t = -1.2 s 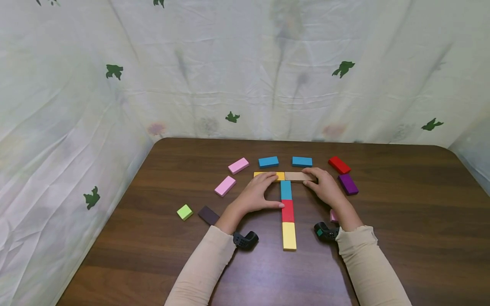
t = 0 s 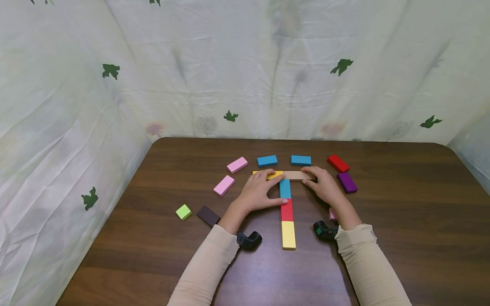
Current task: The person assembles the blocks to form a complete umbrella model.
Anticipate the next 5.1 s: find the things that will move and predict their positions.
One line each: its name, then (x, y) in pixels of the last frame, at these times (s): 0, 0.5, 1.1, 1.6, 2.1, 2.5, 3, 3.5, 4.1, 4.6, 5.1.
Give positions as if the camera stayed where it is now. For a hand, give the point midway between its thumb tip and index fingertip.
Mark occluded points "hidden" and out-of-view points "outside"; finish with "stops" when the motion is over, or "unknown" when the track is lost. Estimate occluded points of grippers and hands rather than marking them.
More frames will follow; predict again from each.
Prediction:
right hand: (294, 175) (294, 174) (297, 164) (299, 163) (314, 164) (329, 168) (341, 173) (342, 181) (337, 182) stops

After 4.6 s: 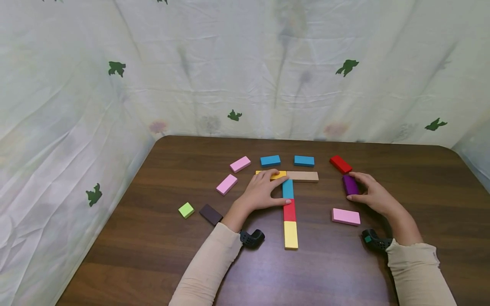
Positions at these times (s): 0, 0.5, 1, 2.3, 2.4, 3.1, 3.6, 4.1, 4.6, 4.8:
purple block: (351, 185) (352, 185) (350, 179) (325, 169) stops
right hand: (341, 185) (342, 184) (340, 178) (315, 168) (315, 169) (315, 171) stops

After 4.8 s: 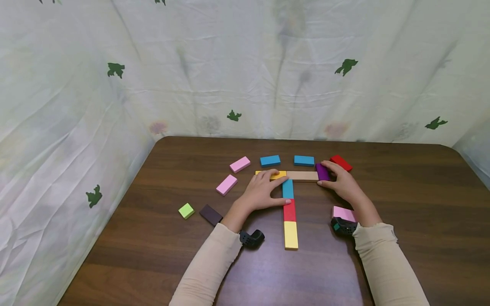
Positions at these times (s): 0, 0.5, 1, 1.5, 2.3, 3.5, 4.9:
right hand: (313, 172) (312, 172) (312, 171) (309, 162) (298, 155) (297, 159) (304, 156)

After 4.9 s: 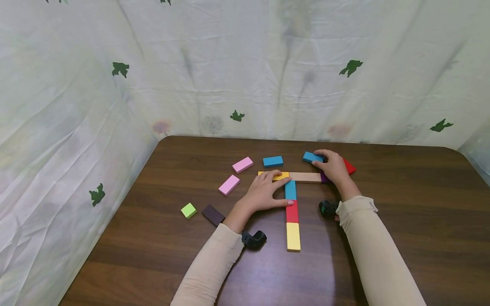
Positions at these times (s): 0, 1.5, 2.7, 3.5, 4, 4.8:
right hand: (307, 157) (311, 155) (312, 152) (319, 148) (330, 154) (339, 162)

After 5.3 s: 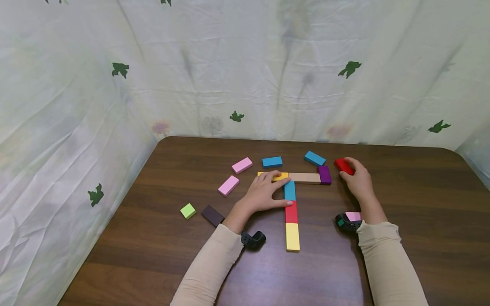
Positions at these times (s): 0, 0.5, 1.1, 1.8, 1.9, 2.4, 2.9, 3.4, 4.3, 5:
red block: (345, 167) (343, 167) (344, 165) (333, 155) (330, 153) (317, 146) (310, 145) (304, 144) (300, 147) (298, 147)
right hand: (337, 164) (336, 166) (337, 165) (327, 155) (324, 153) (311, 147) (305, 146) (299, 145) (294, 147) (293, 147)

